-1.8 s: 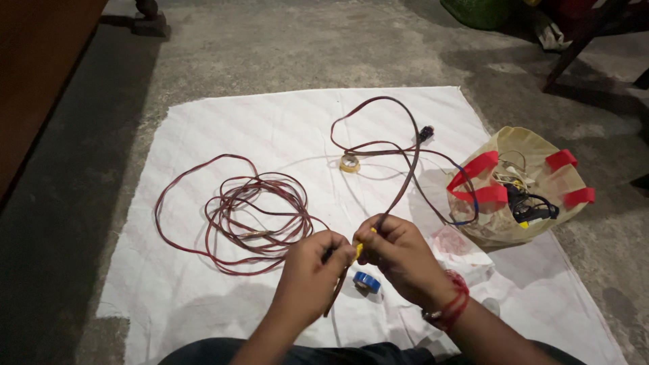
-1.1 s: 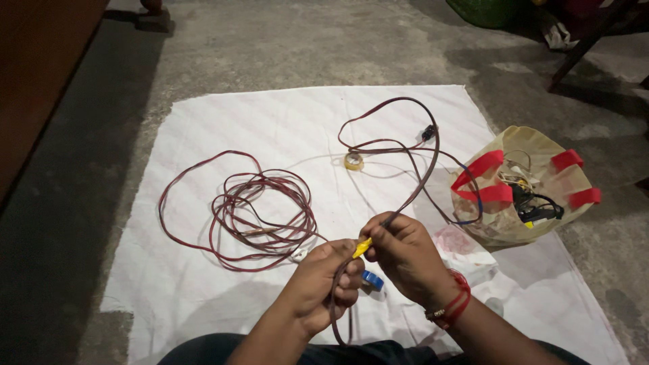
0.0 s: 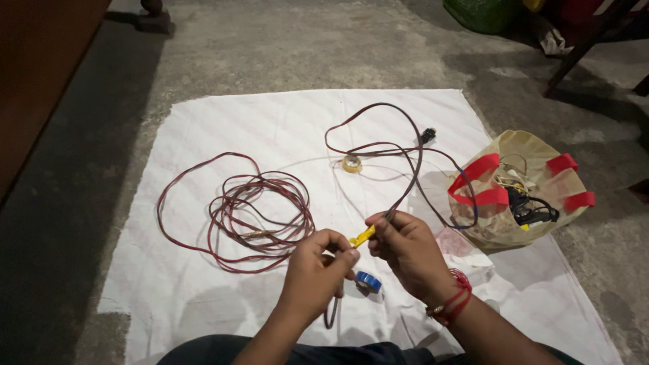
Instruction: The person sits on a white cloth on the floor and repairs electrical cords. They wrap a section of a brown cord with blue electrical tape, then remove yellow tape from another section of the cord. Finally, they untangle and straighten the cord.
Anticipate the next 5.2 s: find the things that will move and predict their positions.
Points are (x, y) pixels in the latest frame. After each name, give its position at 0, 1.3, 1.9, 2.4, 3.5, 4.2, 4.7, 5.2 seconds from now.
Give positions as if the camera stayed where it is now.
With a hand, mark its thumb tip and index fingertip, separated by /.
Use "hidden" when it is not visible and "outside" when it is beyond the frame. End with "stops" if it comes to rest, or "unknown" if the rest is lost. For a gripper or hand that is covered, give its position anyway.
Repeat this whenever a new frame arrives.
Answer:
long reddish-brown electrical cord: (362, 237) (367, 235) (360, 238) (335, 217) (360, 230) (357, 239) (352, 251) (352, 248)
yellow tape scrap: hidden hidden hidden (367, 250) (344, 274) stops
left hand: (357, 252)/(352, 252) (347, 238)/(341, 239) (336, 237)/(329, 237) (313, 222)/(311, 227) (339, 235)/(343, 246) (346, 244)/(341, 245) (339, 249)/(343, 252) (337, 250)/(334, 251)
right hand: (380, 219)/(367, 221) (361, 242)/(359, 249) (360, 246)/(360, 252) (378, 252)/(360, 247) (367, 235)/(358, 222) (355, 238)/(353, 248) (357, 254)/(352, 254) (346, 263)/(339, 249)

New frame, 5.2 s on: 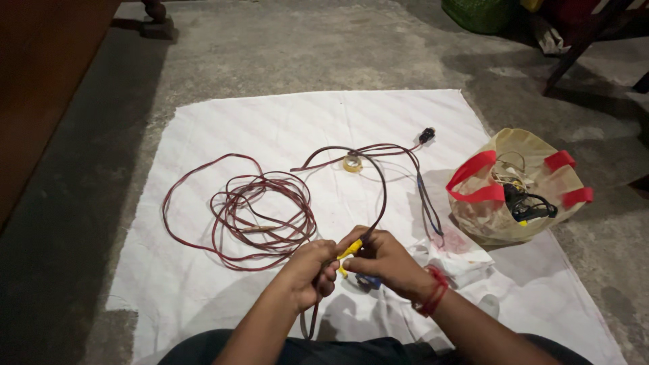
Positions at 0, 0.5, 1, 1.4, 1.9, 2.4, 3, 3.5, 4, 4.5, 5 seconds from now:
long reddish-brown electrical cord: (351, 248) (354, 251) (371, 246) (363, 236) (360, 238) (366, 236) (318, 211) (332, 210) (347, 214) (357, 218) (360, 219)
yellow tape scrap: hidden hidden hidden hidden hidden hidden (385, 246) (378, 228) (380, 243) (367, 231) hidden
left hand: (337, 251)/(334, 252) (338, 243)/(338, 251) (319, 228)/(317, 235) (347, 254)/(348, 250) (344, 252)/(345, 239) (347, 243)/(338, 246) (301, 222)/(297, 226) (318, 220)/(328, 234) (330, 229)/(339, 246) (339, 235)/(352, 250) (344, 236)/(355, 258)
right hand: (346, 262)/(338, 249) (358, 260)/(352, 254) (369, 258)/(362, 244) (360, 248)/(350, 235) (351, 251)/(350, 256) (356, 246)/(355, 254) (394, 241)/(383, 244) (381, 237)/(379, 234) (374, 227)/(387, 242) (377, 236)/(375, 229) (377, 234)/(366, 229)

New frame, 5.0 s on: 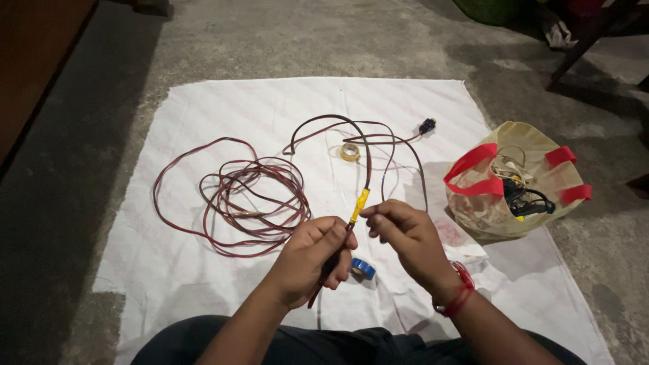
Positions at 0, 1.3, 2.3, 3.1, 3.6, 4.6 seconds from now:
long reddish-brown electrical cord: (359, 206) (361, 236) (371, 239) (379, 238) (384, 236) (368, 227)
left hand: (341, 223)/(351, 246) (363, 247)/(366, 246) (356, 249)/(360, 256) (364, 258)/(359, 257) (368, 265)/(360, 253) (354, 235)/(358, 251)
right hand: (375, 222)/(364, 217) (376, 231)/(364, 224) (386, 230)/(388, 215) (396, 234)/(393, 213) (398, 229)/(401, 208) (382, 217)/(384, 206)

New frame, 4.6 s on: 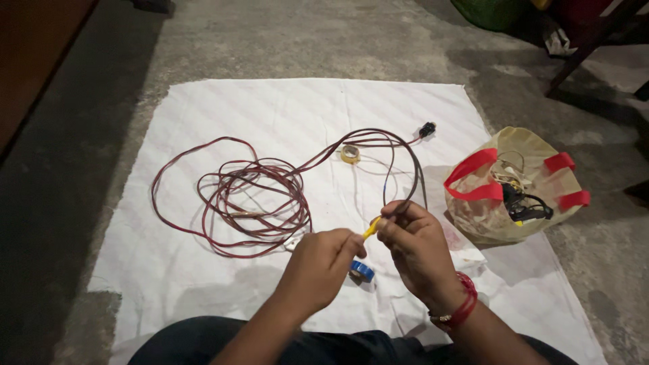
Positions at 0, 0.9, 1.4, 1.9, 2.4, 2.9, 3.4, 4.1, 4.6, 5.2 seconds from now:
long reddish-brown electrical cord: (370, 230) (364, 238) (378, 230) (368, 217) (347, 223) (361, 209) (356, 206) (337, 210) (324, 203) (332, 205)
white rag with pink stain: (464, 253) (464, 253) (464, 253) (464, 253) (464, 253) (464, 253) (464, 253) (464, 253) (440, 252) (326, 211)
left hand: (357, 238)/(360, 254) (357, 247)/(361, 259) (356, 244)/(357, 263) (342, 235)/(345, 255) (340, 231)/(344, 247) (338, 225)/(340, 245) (320, 225)/(318, 240) (332, 220)/(331, 232) (317, 213)/(322, 225) (323, 222)/(332, 219)
right hand: (384, 221)/(387, 209) (382, 223)/(368, 226) (418, 192)/(406, 200) (429, 158)/(409, 167) (358, 206)/(357, 219) (395, 174)/(391, 186) (434, 162)/(429, 173) (341, 207)/(330, 213) (425, 283)/(432, 238) (366, 206)/(336, 208)

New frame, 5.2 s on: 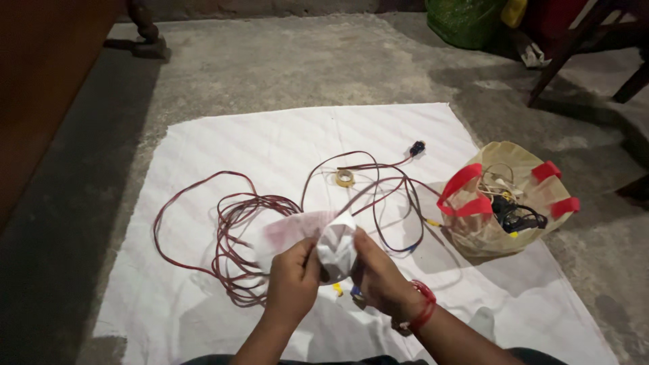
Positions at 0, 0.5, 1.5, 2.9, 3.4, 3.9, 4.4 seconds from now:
long reddish-brown electrical cord: (324, 231) (333, 248) (336, 239) (334, 269) (341, 258) (347, 251) (342, 255)
white rag with pink stain: (316, 240) (330, 244) (379, 224) (356, 290) (385, 278) (418, 265) (412, 273)
blue electrical tape roll: (358, 294) (358, 294) (358, 294) hidden (368, 317) (372, 319) (372, 319)
left hand: (318, 249)/(326, 245) (341, 261)/(341, 264) (324, 255)/(330, 265) (329, 271)/(328, 275) (315, 265)/(318, 270) (305, 261)/(301, 269) (302, 269)/(303, 278)
right hand: (357, 231)/(329, 234) (349, 240)/(337, 242) (415, 197)/(398, 197) (344, 282)/(345, 280) (369, 258)/(373, 261) (406, 246)/(413, 250) (397, 257)/(393, 249)

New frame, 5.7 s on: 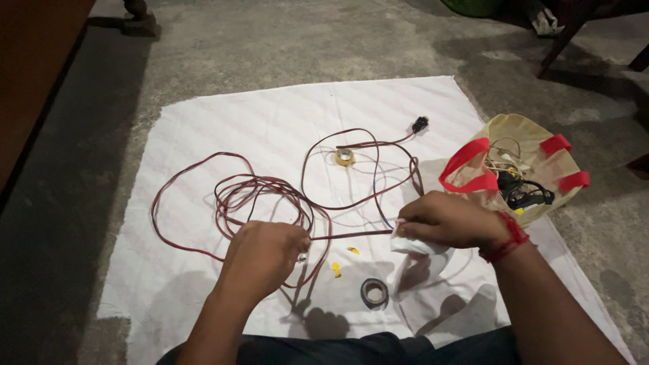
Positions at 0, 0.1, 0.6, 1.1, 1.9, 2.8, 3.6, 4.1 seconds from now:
long reddish-brown electrical cord: (348, 235) (348, 231) (351, 217) (338, 245) (339, 225) (347, 172) (305, 216) (331, 245)
white rag with pink stain: (416, 251) (420, 250) (453, 240) (356, 281) (392, 248) (438, 212) (415, 195) (346, 258)
left hand: (301, 238)/(305, 244) (297, 235)/(296, 242) (280, 223)/(283, 229) (333, 249)/(328, 245) (309, 234)/(310, 242) (277, 195)/(283, 200) (291, 230)/(301, 227) (325, 246)/(325, 242)
right hand: (400, 232)/(408, 234) (409, 226)/(417, 230) (437, 218)/(438, 222) (342, 253)/(351, 259) (370, 226)/(377, 223) (440, 182)/(438, 184) (442, 161)/(437, 159) (342, 251)/(347, 243)

